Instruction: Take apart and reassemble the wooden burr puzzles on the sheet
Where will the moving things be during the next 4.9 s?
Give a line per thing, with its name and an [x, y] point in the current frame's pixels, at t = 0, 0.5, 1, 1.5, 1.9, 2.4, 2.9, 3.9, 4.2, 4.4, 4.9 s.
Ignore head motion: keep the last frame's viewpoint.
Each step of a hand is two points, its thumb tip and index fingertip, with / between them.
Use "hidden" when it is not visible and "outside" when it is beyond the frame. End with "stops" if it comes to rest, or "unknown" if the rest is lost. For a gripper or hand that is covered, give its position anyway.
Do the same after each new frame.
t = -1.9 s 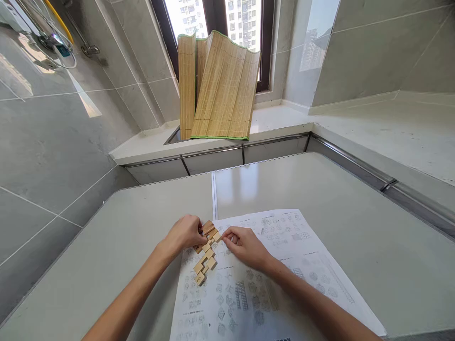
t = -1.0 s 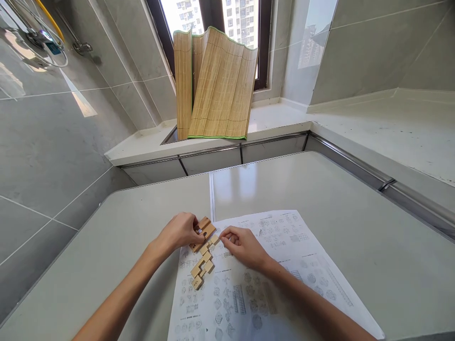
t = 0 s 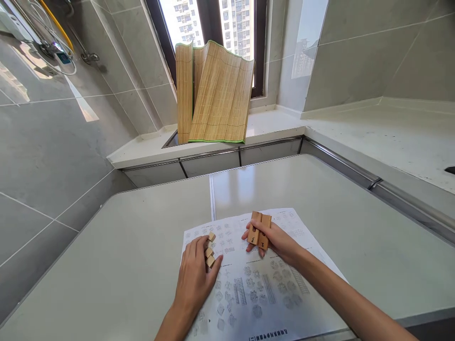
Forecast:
dark wooden notched slat: [255, 228] [251, 241] [250, 249] [235, 237] [233, 236] [233, 235] [234, 236] [230, 238] [228, 238] [226, 238] [222, 238]
dark wooden notched slat: [264, 232] [258, 241] [257, 246] [256, 235] [257, 230] [256, 241] [256, 233] [242, 242] [244, 235] [248, 238] [244, 224]
dark wooden notched slat: [262, 235] [263, 237] [262, 238] [263, 226] [249, 229] [248, 236] [247, 234] [235, 232] [237, 225] [236, 227] [251, 240]
pale wooden notched block: [210, 241] [197, 238] [193, 240] stops
pale wooden notched block: [211, 260] [198, 248] [192, 256] stops
pale wooden notched block: [209, 252] [195, 243] [189, 251] stops
left hand: [219, 255]/[212, 238] [207, 242]/[197, 231] [243, 232]/[239, 244] [226, 221]/[225, 228] [224, 221]/[224, 223] [224, 222]/[224, 224] [224, 222]/[227, 223] [232, 228]/[235, 231] [230, 228]/[232, 228] [241, 238]/[245, 235] [215, 222]/[226, 226]
right hand: [252, 219]/[248, 227] [244, 235]/[255, 248] [245, 238]/[250, 250] [250, 221]/[245, 234] [247, 229]/[260, 243] [257, 241]/[264, 246] [249, 234]/[259, 237] [244, 242]/[245, 250] [246, 235]/[247, 243] [242, 240]/[244, 245] [251, 224]/[246, 223]

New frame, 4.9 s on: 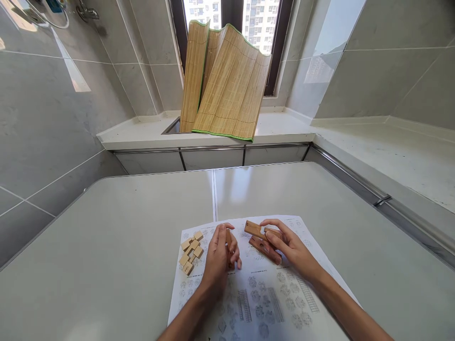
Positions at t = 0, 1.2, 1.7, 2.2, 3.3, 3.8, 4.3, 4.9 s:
dark wooden notched slat: [229, 242] [238, 254] [246, 243] [244, 241] [233, 238] [237, 240] [244, 240] [253, 248]
dark wooden notched slat: [256, 230] [253, 250] [258, 244] [258, 243] [245, 243] [247, 251] [252, 253] [258, 267]
dark wooden notched slat: [264, 249] hidden hidden hidden hidden [263, 235] [269, 227] [263, 236]
left hand: [224, 224]/[234, 229] [243, 233]/[252, 235] [246, 234]/[256, 229] [243, 233]/[253, 227] [231, 224]/[244, 230] [234, 228]/[244, 232] [243, 232]/[246, 240] [249, 240]/[254, 246]
right hand: [267, 232]/[258, 229] [254, 252]/[250, 253] [254, 245]/[249, 246] [251, 248]/[248, 249] [258, 240]/[260, 239] [260, 237]/[267, 248] [272, 223]/[274, 238] [270, 233]/[267, 237]

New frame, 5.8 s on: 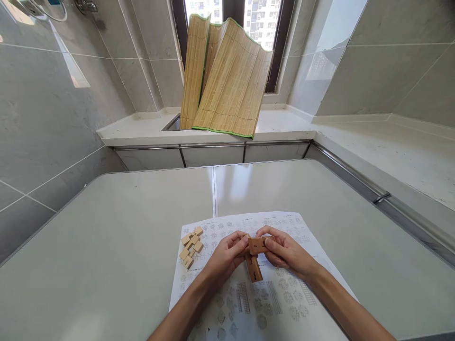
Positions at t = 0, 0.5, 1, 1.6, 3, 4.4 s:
dark wooden notched slat: [247, 247] [246, 249] [241, 246] [250, 248] [247, 263] [288, 211]
dark wooden notched slat: [254, 267] [253, 266] [246, 261] [248, 263] [247, 271] [289, 213]
dark wooden notched slat: [259, 245] [256, 243] [253, 238] [245, 249] [241, 263] [289, 212]
left hand: [251, 238]/[252, 245] [250, 238]/[251, 245] [244, 232]/[250, 239] [244, 231]/[251, 243] [245, 234]/[253, 252] [227, 222]/[244, 227]
right hand: [263, 239]/[257, 241] [262, 236]/[255, 239] [262, 236]/[255, 234] [256, 246]/[252, 245] [253, 263]/[256, 259] [290, 213]/[287, 218]

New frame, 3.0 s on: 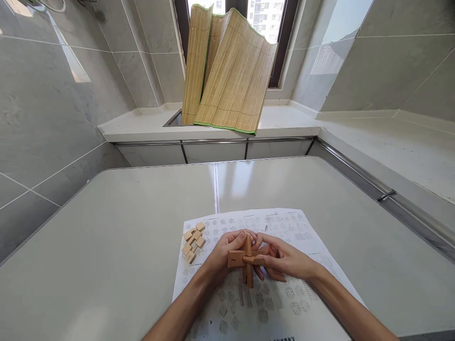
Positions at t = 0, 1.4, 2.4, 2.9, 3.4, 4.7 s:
dark wooden notched slat: [249, 259] [290, 208] stops
dark wooden notched slat: [248, 266] [291, 210] [287, 211] [290, 213] stops
dark wooden notched slat: [242, 259] [291, 209] stops
pale wooden notched block: [194, 232] [194, 232] [194, 232] [194, 232] [194, 232] [236, 238]
pale wooden notched block: [196, 249] [196, 249] [196, 249] [196, 249] [196, 248] [246, 256]
pale wooden notched block: [191, 243] [191, 243] [191, 243] [191, 243] [191, 243] [240, 252]
left hand: [247, 230]/[255, 248] [228, 218]/[245, 222] [231, 218]/[247, 224] [246, 238]/[251, 238] [201, 253]/[192, 228] [253, 271]/[240, 231]
right hand: [255, 258]/[257, 255] [292, 209]/[289, 215] [283, 216]/[282, 218] [259, 236]/[259, 241] [259, 240]/[257, 247] [258, 244]/[255, 242]

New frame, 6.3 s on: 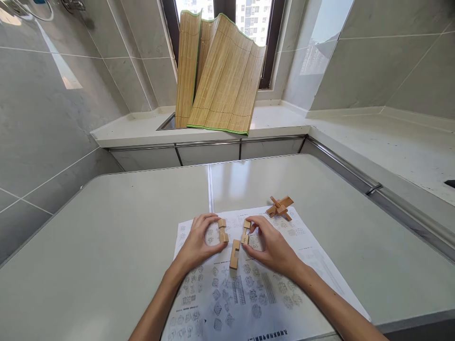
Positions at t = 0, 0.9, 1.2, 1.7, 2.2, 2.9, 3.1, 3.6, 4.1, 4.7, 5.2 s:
pale wooden notched block: [223, 231] [233, 243] [229, 233] [227, 226] [226, 227] [231, 233] [231, 233] [232, 234] [213, 218] [222, 224] [225, 228]
pale wooden notched block: [246, 232] [245, 220] [242, 216] [236, 216] [229, 226] [228, 227] [229, 227] [227, 228] [211, 214] [219, 218] [223, 222]
pale wooden notched block: [235, 255] [235, 255] hidden hidden hidden hidden hidden hidden [228, 234] [236, 228] [240, 231]
left hand: [225, 242]/[223, 220] [242, 264]/[236, 228] [236, 250]/[228, 217] [234, 240]/[225, 213] [235, 240]/[227, 215] [239, 248]/[231, 220] [239, 250]/[233, 222] [238, 248]/[232, 222] [223, 226]/[210, 209] [231, 237]/[220, 214] [234, 245]/[225, 216]
right hand: [248, 243]/[245, 221] [243, 230]/[248, 208] [241, 217]/[239, 210] [243, 213]/[239, 220] [237, 224]/[234, 228] [235, 226]/[243, 232] [235, 226]/[244, 233] [236, 224]/[242, 233] [231, 239]/[234, 231] [238, 235]/[242, 225] [245, 233]/[233, 222]

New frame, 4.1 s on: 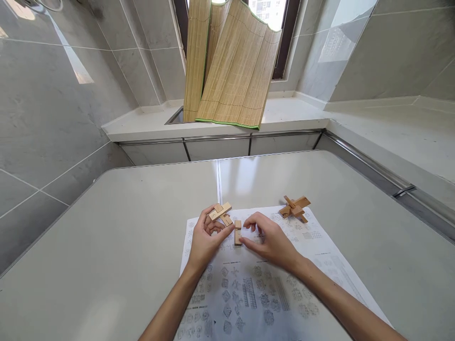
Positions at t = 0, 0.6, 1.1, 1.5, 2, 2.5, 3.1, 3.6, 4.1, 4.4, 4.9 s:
pale wooden notched block: [223, 216] [233, 223] [236, 228] [238, 231] [243, 236] [246, 240] [243, 235] [243, 234] [260, 204] [269, 203] [270, 203]
pale wooden notched block: [220, 211] [230, 217] [234, 221] [236, 223] [241, 230] [244, 232] [239, 228] [238, 234] [261, 203] [269, 201] [270, 201]
pale wooden notched block: [238, 233] [247, 227] [251, 231] [252, 230] [250, 236] [249, 239] [244, 232] [245, 234] [260, 205] [268, 205] [270, 205]
left hand: [234, 224]/[219, 206] [242, 237]/[230, 211] [246, 245]/[235, 214] [247, 247]/[238, 215] [248, 249]/[244, 221] [249, 255]/[246, 225] [252, 249]/[243, 221] [248, 249]/[243, 219] [243, 236]/[237, 216] [243, 236]/[239, 221] [243, 236]/[240, 222]
right hand: [242, 238]/[245, 230] [250, 236]/[253, 225] [258, 234]/[244, 221] [255, 235]/[242, 221] [253, 235]/[242, 227] [250, 238]/[241, 230] [249, 226]/[243, 226] [248, 226]/[254, 241] [261, 208]/[265, 215] [267, 204]/[271, 211] [271, 205]/[273, 209]

